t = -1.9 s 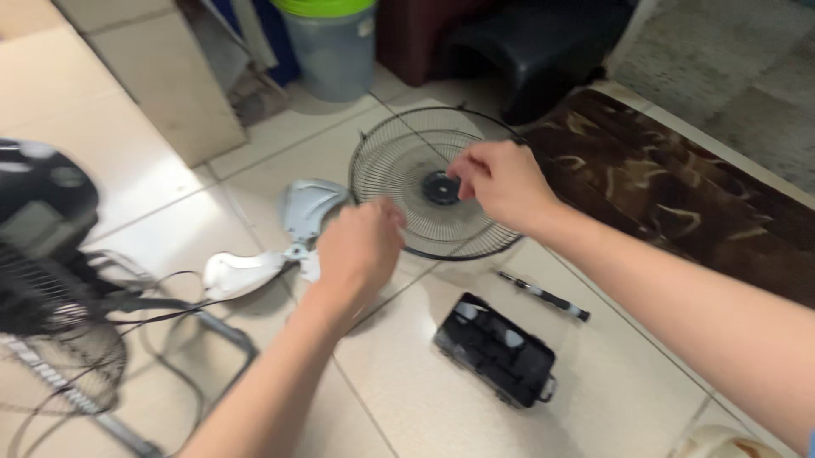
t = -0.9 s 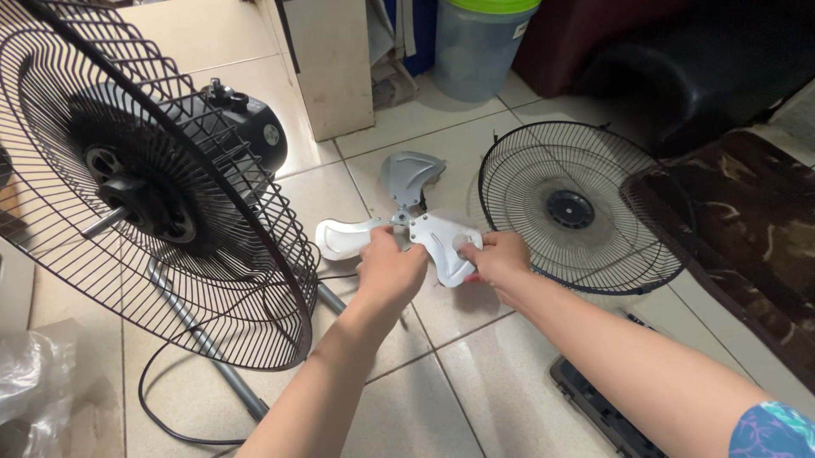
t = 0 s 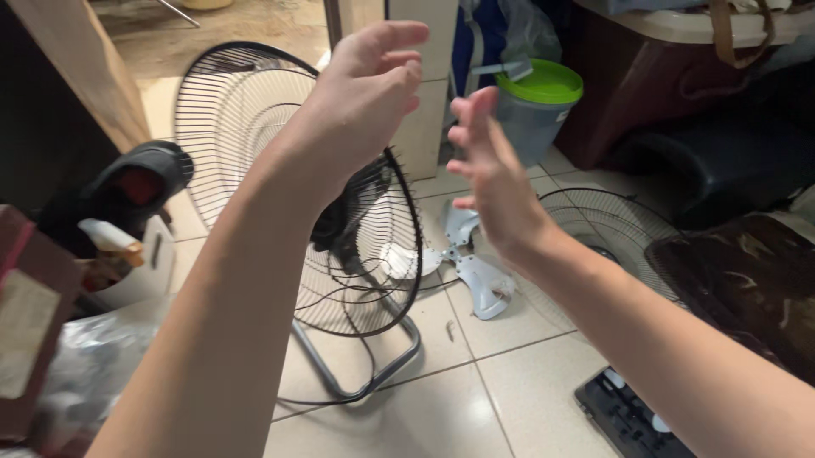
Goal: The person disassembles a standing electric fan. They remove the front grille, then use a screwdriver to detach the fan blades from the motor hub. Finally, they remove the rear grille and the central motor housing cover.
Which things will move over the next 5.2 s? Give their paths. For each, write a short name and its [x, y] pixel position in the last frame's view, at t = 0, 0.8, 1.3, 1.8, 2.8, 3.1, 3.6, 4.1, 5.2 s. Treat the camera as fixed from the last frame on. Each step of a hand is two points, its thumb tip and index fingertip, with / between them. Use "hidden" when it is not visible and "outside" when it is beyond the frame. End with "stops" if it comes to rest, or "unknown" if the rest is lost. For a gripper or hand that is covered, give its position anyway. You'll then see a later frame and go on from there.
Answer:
black floor fan with rear wire grille: [334, 210] [291, 203] [281, 189] [283, 182] [285, 188] [288, 187] [296, 184] [301, 182] [290, 181]
black plastic grille locking nut: [298, 210] [298, 210] [298, 210] [298, 210] [283, 203] [283, 203] [281, 214] [284, 210] [283, 200]
left hand: [416, 64]/[430, 34] [209, 102]/[208, 44] [173, 96]/[191, 44] [253, 172]/[267, 146] [247, 195]/[270, 182] [255, 201]/[272, 188] [263, 223]/[273, 205] [250, 219]/[267, 207] [251, 190]/[257, 174]
right hand: [487, 96]/[458, 96] [436, 184]/[379, 135] [413, 138]/[363, 101] [310, 184]/[297, 147] [281, 222]/[284, 194] [292, 225]/[279, 202] [285, 219]/[268, 200] [293, 215]/[275, 205] [281, 213]/[286, 185]

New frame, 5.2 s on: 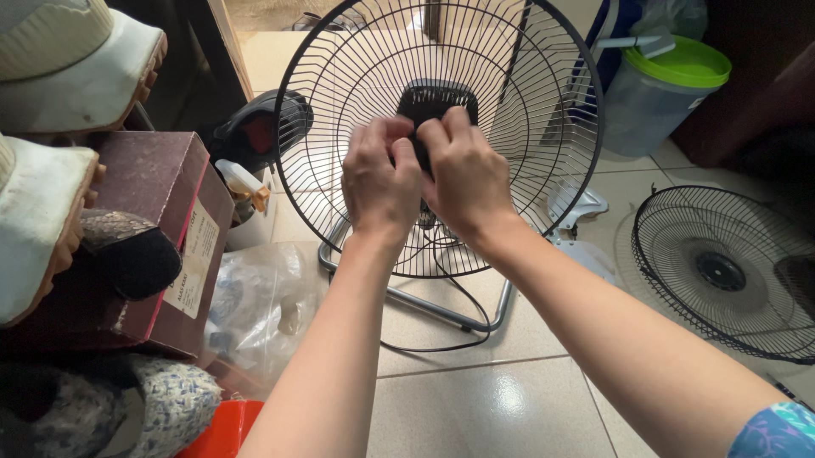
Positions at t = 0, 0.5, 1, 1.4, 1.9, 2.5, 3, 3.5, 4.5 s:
left hand: [398, 139]/[402, 124] [353, 75]/[320, 6] [315, 73]/[334, 34] [306, 89]/[330, 22] [305, 85]/[328, 15] [305, 82]/[330, 18] [310, 81]/[330, 21] [303, 82]/[325, 21] [292, 92]/[316, 32]
right hand: [415, 166]/[429, 138] [412, 178]/[430, 138] [420, 178]/[454, 138] [413, 183]/[441, 135] [435, 172]/[417, 146] [414, 170]/[455, 143] [424, 177]/[429, 141] [429, 176]/[417, 171] [418, 181]/[417, 142]

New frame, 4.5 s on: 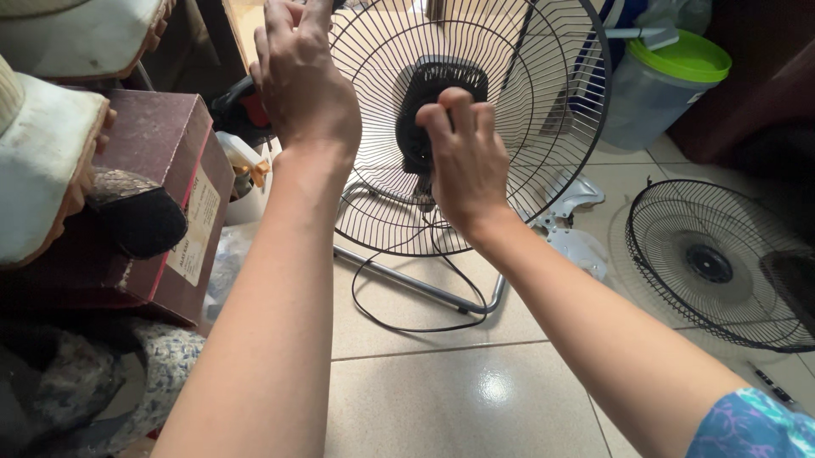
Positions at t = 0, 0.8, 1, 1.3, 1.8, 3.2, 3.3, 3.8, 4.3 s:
left hand: [302, 59]/outside [301, 64]/[327, 4] [302, 63]/[329, 1] [302, 62]/[326, 3] [309, 51]/outside [308, 63]/outside [308, 68]/[331, 3] [400, 131]/[385, 62] [456, 191]/[421, 130]
right hand: [426, 158]/[428, 117] [425, 158]/[436, 113] [432, 151]/[437, 110] [422, 153]/[454, 114] [428, 151]/[442, 106] [422, 149]/[463, 113] [434, 157]/[446, 111] [432, 151]/[462, 116] [459, 162]/[457, 117]

